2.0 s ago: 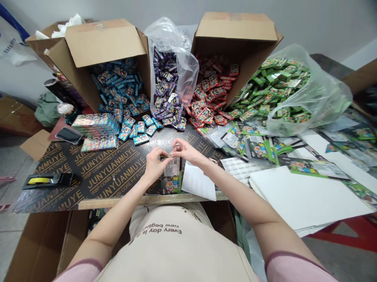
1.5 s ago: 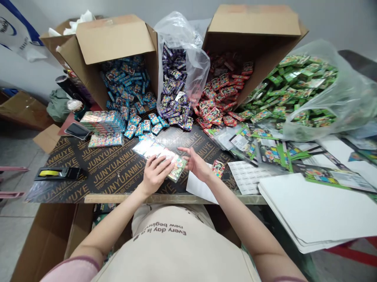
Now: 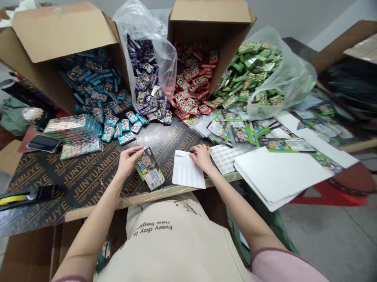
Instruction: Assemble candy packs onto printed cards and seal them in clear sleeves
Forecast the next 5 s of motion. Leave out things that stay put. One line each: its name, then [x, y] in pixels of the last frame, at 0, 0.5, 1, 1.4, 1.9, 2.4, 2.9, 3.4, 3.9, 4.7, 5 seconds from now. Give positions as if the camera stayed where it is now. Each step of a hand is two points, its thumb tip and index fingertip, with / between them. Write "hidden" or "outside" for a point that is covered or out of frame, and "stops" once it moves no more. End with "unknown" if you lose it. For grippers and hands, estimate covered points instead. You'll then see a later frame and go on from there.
clear printed candy sleeve: [149, 168] [151, 169] [149, 170] [153, 172] [152, 173] [153, 175] [152, 173] [152, 174] [137, 154] [80, 146] [79, 147]
left hand: [145, 151]/[144, 146] [149, 152]/[149, 149] [148, 149]/[148, 148] [154, 153]/[155, 154] [151, 158]/[151, 157] [147, 158]/[152, 158] [145, 160]/[146, 160] [151, 158]/[145, 160] [132, 164]/[133, 157] [94, 149]/[73, 140] [137, 170]/[133, 154]
right hand: [192, 153]/[190, 153] [193, 154]/[192, 154] [194, 153]/[191, 154] [157, 148]/[161, 140] [154, 153]/[155, 144] [157, 140]/[161, 140] [144, 159]/[150, 155] [145, 158]/[151, 154] [152, 139]/[152, 135] [150, 143]/[151, 133] [150, 143]/[152, 133]

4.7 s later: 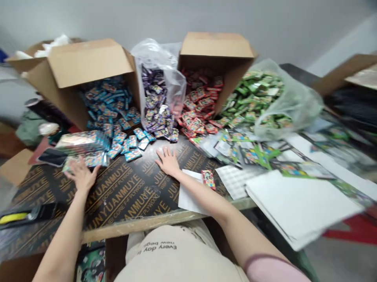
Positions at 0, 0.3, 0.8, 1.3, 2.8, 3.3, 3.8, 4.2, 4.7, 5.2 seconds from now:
clear printed candy sleeve: hidden hidden [228, 146] [228, 145] [151, 198] [147, 190] [145, 182] [157, 178] [158, 196] [159, 201]
left hand: [100, 165]/[81, 156] [141, 190]/[138, 172] [159, 198]/[161, 179] [159, 194]/[160, 178] [158, 191]/[163, 187] [147, 180]/[150, 180] [140, 174]/[143, 178] [153, 187]/[155, 180] [148, 180]/[153, 179] [156, 186]/[155, 183]
right hand: [156, 161]/[157, 151] [156, 161]/[158, 151] [202, 146]/[219, 132] [215, 151]/[220, 148] [156, 184]/[156, 175] [155, 171]/[155, 158] [150, 192]/[147, 181] [159, 174]/[158, 167] [161, 172]/[161, 168] [164, 181]/[162, 178]

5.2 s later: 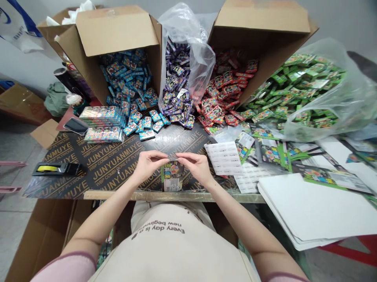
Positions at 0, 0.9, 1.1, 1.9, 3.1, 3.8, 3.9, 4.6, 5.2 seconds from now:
clear printed candy sleeve: [172, 175] [174, 177] [173, 175] [145, 168] [139, 163] [143, 164] stops
purple candy pack: hidden hidden hidden hidden hidden [190, 122] [189, 122] [167, 157] [167, 162]
left hand: [170, 162]/[169, 159] [169, 169]/[171, 169] [166, 163]/[167, 163] [154, 181]/[156, 158] [156, 172]/[153, 146] [158, 172]/[158, 149] [157, 173]/[158, 152] [170, 155]/[166, 158] [154, 174]/[152, 147]
right hand: [178, 159]/[176, 157] [182, 170]/[175, 167] [187, 163]/[185, 151] [168, 151]/[167, 139] [165, 170]/[157, 148] [187, 130]/[190, 113] [189, 129]/[190, 112] [168, 168]/[171, 142] [166, 173]/[166, 151]

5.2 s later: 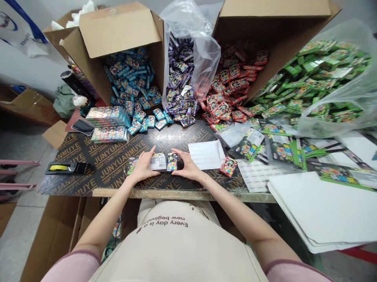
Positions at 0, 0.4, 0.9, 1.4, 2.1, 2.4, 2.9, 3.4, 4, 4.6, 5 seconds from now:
clear printed candy sleeve: [147, 164] [152, 162] [151, 162] [153, 162] [152, 161] [154, 162] [159, 162] [153, 163] [153, 167] stops
red candy pack: hidden hidden hidden [223, 110] [177, 155] [185, 154] [180, 160] hidden hidden hidden hidden
green candy pack: hidden hidden hidden hidden hidden hidden hidden hidden [279, 111] [247, 114] [204, 150]
left hand: [159, 173]/[157, 147] [162, 169]/[157, 143] [162, 167]/[158, 144] [165, 167]/[165, 151] [178, 153]/[176, 157] [170, 165]/[166, 149] [166, 173]/[164, 145] [164, 169]/[163, 148] [180, 171]/[178, 157] [200, 153]/[199, 146] [207, 146]/[203, 148]
right hand: [171, 172]/[171, 149] [174, 164]/[180, 145] [190, 163]/[194, 151] [211, 118]/[226, 100] [178, 168]/[185, 140] [185, 162]/[188, 143] [179, 170]/[184, 145] [215, 147]/[224, 136] [265, 117]/[281, 109] [253, 114]/[254, 111] [210, 163]/[210, 145]

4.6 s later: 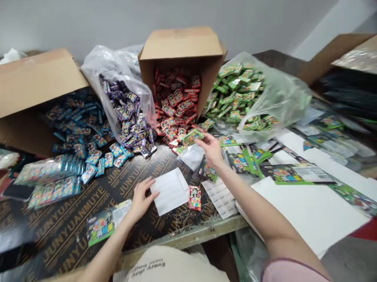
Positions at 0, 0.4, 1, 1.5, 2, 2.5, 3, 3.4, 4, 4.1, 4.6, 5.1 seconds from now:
clear printed candy sleeve: [110, 222] [110, 222] [110, 222] [108, 224] [120, 220] [137, 218] [138, 228] [134, 235] [134, 239] [137, 240] [134, 220] [111, 225]
white sticker sheet: [170, 191] [170, 191] [170, 191] [170, 191] [170, 191] [170, 191] [170, 191] [170, 191] [170, 191] [170, 191] [166, 195] [148, 227]
green candy pack: [192, 138] [155, 194] [148, 224] [151, 216] [142, 220] hidden hidden hidden hidden hidden hidden hidden
left hand: [158, 191]/[158, 181] [155, 190]/[155, 189] [146, 216]/[156, 214] [136, 229]/[129, 199] [134, 236]/[124, 199] [124, 205]/[130, 197] [127, 204]/[127, 198] [132, 207]/[129, 202] [131, 208]/[132, 210] [132, 209]/[135, 209] [118, 200]/[118, 200] [152, 208]/[151, 204]
right hand: [197, 138]/[197, 133] [166, 206]/[157, 188] [148, 244]/[157, 197] [152, 228]/[151, 202] [143, 235]/[142, 201] [141, 192]/[147, 177] [144, 198]/[148, 184] [142, 199]/[143, 196] [139, 205]/[141, 204] [141, 206]/[140, 204] [179, 188]/[184, 185] [152, 208]/[150, 203]

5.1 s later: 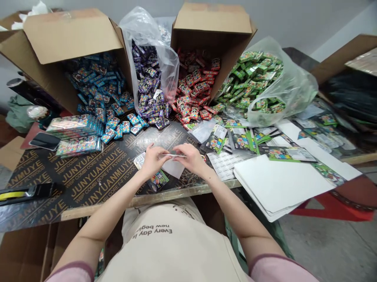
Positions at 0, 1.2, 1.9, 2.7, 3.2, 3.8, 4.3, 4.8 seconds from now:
clear printed candy sleeve: [151, 172] [151, 172] [151, 172] [151, 172] [151, 170] [160, 174] [155, 177] [157, 174]
white sticker sheet: [173, 165] [176, 181] [176, 183] [192, 166] [185, 164] stops
red candy pack: hidden hidden hidden [206, 149] [185, 157] [180, 160] stops
left hand: [173, 157]/[172, 154] [173, 156]/[171, 157] [172, 156]/[169, 161] [178, 153]/[181, 143] [141, 157]/[140, 155] [159, 160]/[160, 161] [162, 163]/[159, 162] [160, 161]/[157, 152]
right hand: [173, 157]/[172, 153] [180, 156]/[182, 134] [179, 159]/[170, 152] [199, 158]/[215, 138] [187, 153]/[198, 136] [166, 150]/[172, 124] [158, 157]/[160, 135] [163, 149]/[168, 136]

